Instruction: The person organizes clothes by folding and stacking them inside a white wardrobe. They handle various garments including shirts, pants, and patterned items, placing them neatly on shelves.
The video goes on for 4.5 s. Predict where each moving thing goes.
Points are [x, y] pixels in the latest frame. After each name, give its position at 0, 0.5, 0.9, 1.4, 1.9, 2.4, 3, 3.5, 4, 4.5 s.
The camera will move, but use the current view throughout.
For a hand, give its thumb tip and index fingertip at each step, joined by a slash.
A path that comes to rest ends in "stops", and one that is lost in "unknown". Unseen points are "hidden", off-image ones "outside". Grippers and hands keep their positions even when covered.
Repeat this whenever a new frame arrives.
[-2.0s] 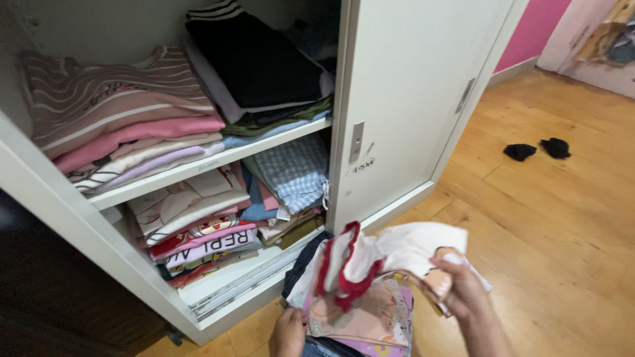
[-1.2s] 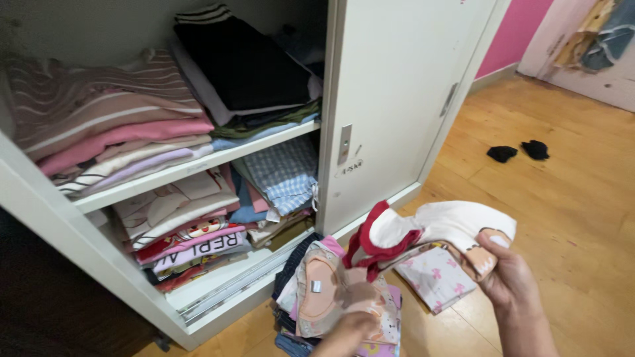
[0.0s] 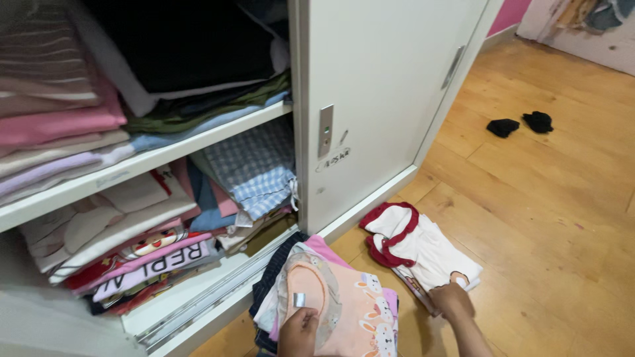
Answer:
white shirt with red trim: [425, 250] [375, 225] stops
peach bunny-print shirt: [342, 305] [340, 312] [327, 317] [320, 342] [445, 293] [427, 259] [425, 261] [425, 261] [425, 261] hidden
lilac unicorn shirt: [391, 302] [391, 302] [391, 302] [391, 302] [391, 302] [391, 302] [341, 316] [358, 321] [458, 250] [419, 267]
left hand: [315, 318]/[314, 313] [291, 330]/[294, 328] [338, 352]/[342, 344] [327, 348]/[329, 331] [309, 324]/[311, 317] [307, 313]/[306, 307] [284, 326]/[282, 322] [284, 332]/[283, 330] [318, 350]/[298, 304] [317, 346]/[299, 300]
right hand: [425, 285]/[432, 298] [382, 298]/[380, 301] [370, 302]/[361, 293] [362, 347]/[360, 323] [464, 262]/[454, 240] [459, 276]/[453, 271] [390, 314]/[392, 320] [417, 304]/[403, 290] [486, 228]/[482, 212] [466, 283]/[465, 285]

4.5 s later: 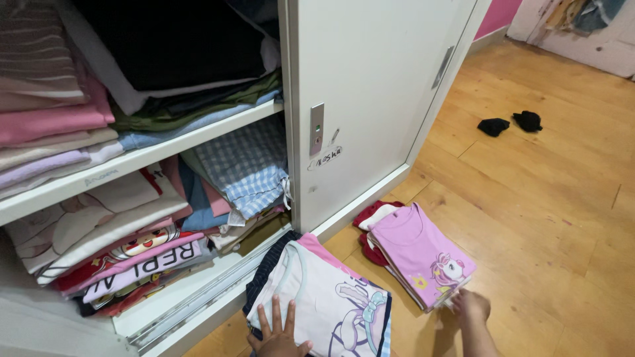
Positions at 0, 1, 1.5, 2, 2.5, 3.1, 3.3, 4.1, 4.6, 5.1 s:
white rabbit shirt with mint collar: [325, 302] [326, 301] [414, 300] [429, 209] [414, 251] stops
pink shirt with yellow moon print: [323, 253] [323, 253] [323, 253] [323, 253] [323, 253] [329, 300] [329, 301] [330, 295] [424, 239] [419, 250]
left hand: [311, 345]/[292, 300] [290, 331]/[278, 300] [274, 320]/[261, 298] [288, 323]/[284, 311] [287, 325]/[285, 313] [305, 305]/[292, 290] [311, 318]/[311, 300] [292, 317]/[282, 294] [305, 343]/[287, 300] [302, 340]/[285, 296]
right hand: [456, 281]/[456, 283] [368, 324]/[376, 323] [446, 282]/[440, 269] [471, 235]/[475, 214] [410, 298]/[407, 297] [373, 330]/[382, 331] [370, 331]/[380, 333] [369, 314]/[365, 300] [443, 230]/[439, 216] [441, 283]/[439, 279]

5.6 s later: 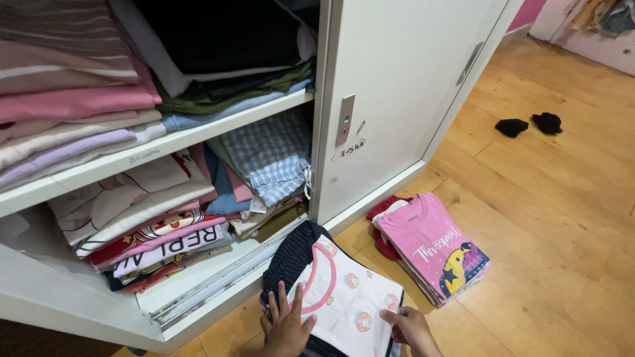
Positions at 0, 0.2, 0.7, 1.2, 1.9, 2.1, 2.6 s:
white patterned shirt with pink collar: [349, 299] [352, 296] [435, 206] [433, 243] stops
navy top with striped hood: [290, 258] [290, 258] [290, 258] [290, 258] [329, 304] [327, 307] [314, 309]
left hand: [314, 319]/[298, 286] [293, 302]/[278, 284] [288, 312]/[275, 296] [324, 331]/[331, 337] [300, 306]/[307, 324] [304, 309]/[300, 322] [293, 303]/[330, 299]
right hand: [384, 312]/[388, 319] [384, 309]/[389, 295] [463, 206]/[470, 190] [425, 305]/[419, 310] [384, 314]/[382, 313] [382, 320]/[382, 307] [374, 296]/[367, 280]

